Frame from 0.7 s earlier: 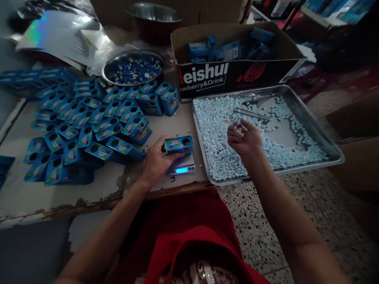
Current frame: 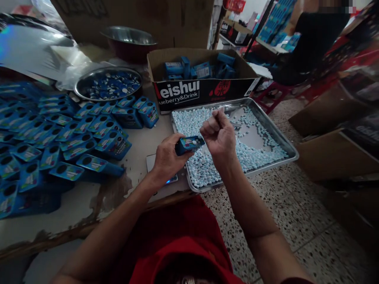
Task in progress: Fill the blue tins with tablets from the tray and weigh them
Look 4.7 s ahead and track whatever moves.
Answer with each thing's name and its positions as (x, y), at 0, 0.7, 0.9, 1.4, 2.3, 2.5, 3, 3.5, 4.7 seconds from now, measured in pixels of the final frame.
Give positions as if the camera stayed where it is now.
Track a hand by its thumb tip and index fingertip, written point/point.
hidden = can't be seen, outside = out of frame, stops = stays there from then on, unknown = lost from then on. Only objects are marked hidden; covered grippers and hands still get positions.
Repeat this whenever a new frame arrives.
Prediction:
blue tin: (189, 145) (152, 162) (152, 162) (152, 162) (155, 161) (157, 159) (181, 148) (155, 159) (152, 160)
left hand: (194, 152)/(188, 142) (148, 170)/(138, 153) (133, 168)/(127, 158) (155, 157)/(154, 146) (158, 170)/(146, 148) (160, 166)/(153, 155) (172, 148)/(177, 141) (160, 167)/(151, 154) (153, 167)/(141, 143)
right hand: (221, 103)/(212, 112) (206, 169)/(204, 156) (205, 157)/(203, 155) (205, 143)/(212, 145) (195, 146)/(196, 139) (192, 146)/(191, 140) (200, 142)/(193, 143) (190, 148)/(191, 143) (178, 147)/(180, 142)

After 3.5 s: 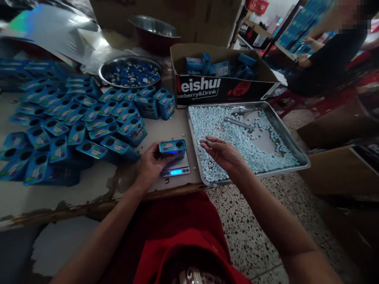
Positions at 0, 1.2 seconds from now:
left hand: (177, 156)/(168, 144) (171, 156)/(164, 131)
right hand: (207, 143)/(208, 138) (200, 139)/(201, 134)

